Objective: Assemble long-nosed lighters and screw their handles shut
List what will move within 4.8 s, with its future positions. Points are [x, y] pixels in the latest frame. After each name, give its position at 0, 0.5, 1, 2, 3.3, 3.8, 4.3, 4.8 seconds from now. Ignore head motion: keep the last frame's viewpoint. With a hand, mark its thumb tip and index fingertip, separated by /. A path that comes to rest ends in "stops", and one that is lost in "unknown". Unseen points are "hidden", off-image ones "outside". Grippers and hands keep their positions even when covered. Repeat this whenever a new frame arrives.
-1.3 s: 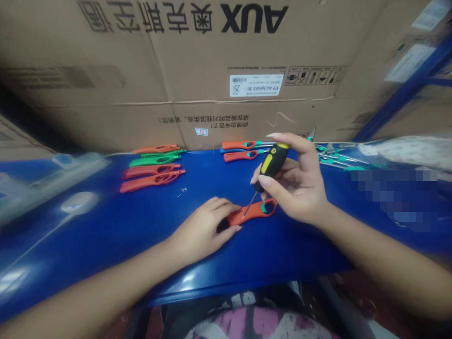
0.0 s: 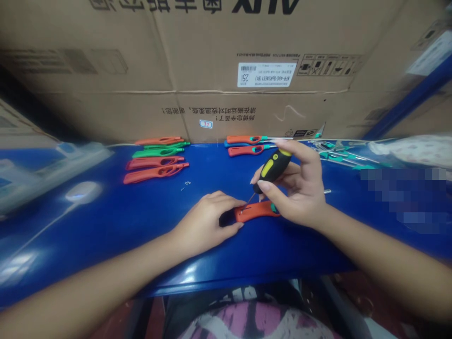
black and yellow screwdriver: [273, 169] [265, 178] [258, 179] [266, 172] [271, 180] [260, 173] [276, 182] [269, 183]
orange long-nosed lighter: [260, 210] [258, 211] [257, 211] [268, 204] [266, 205] [265, 206] [263, 207] [266, 205]
left hand: [241, 223]/[248, 207] [242, 224]/[249, 208] [244, 224]/[249, 209] [256, 221]/[262, 204] stops
right hand: [259, 188]/[274, 144] [255, 198]/[266, 156] [256, 196]/[254, 156] [255, 185]/[250, 163] [272, 185]/[252, 154] [265, 170]/[246, 149] [256, 191]/[256, 170] [275, 182]/[251, 165]

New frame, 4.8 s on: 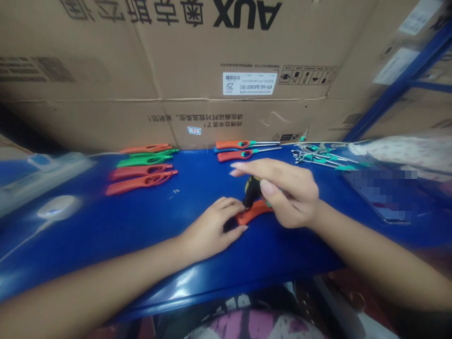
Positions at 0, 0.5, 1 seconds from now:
right hand: [258, 189]/[234, 174] [246, 186]/[230, 164] [244, 196]/[242, 179]

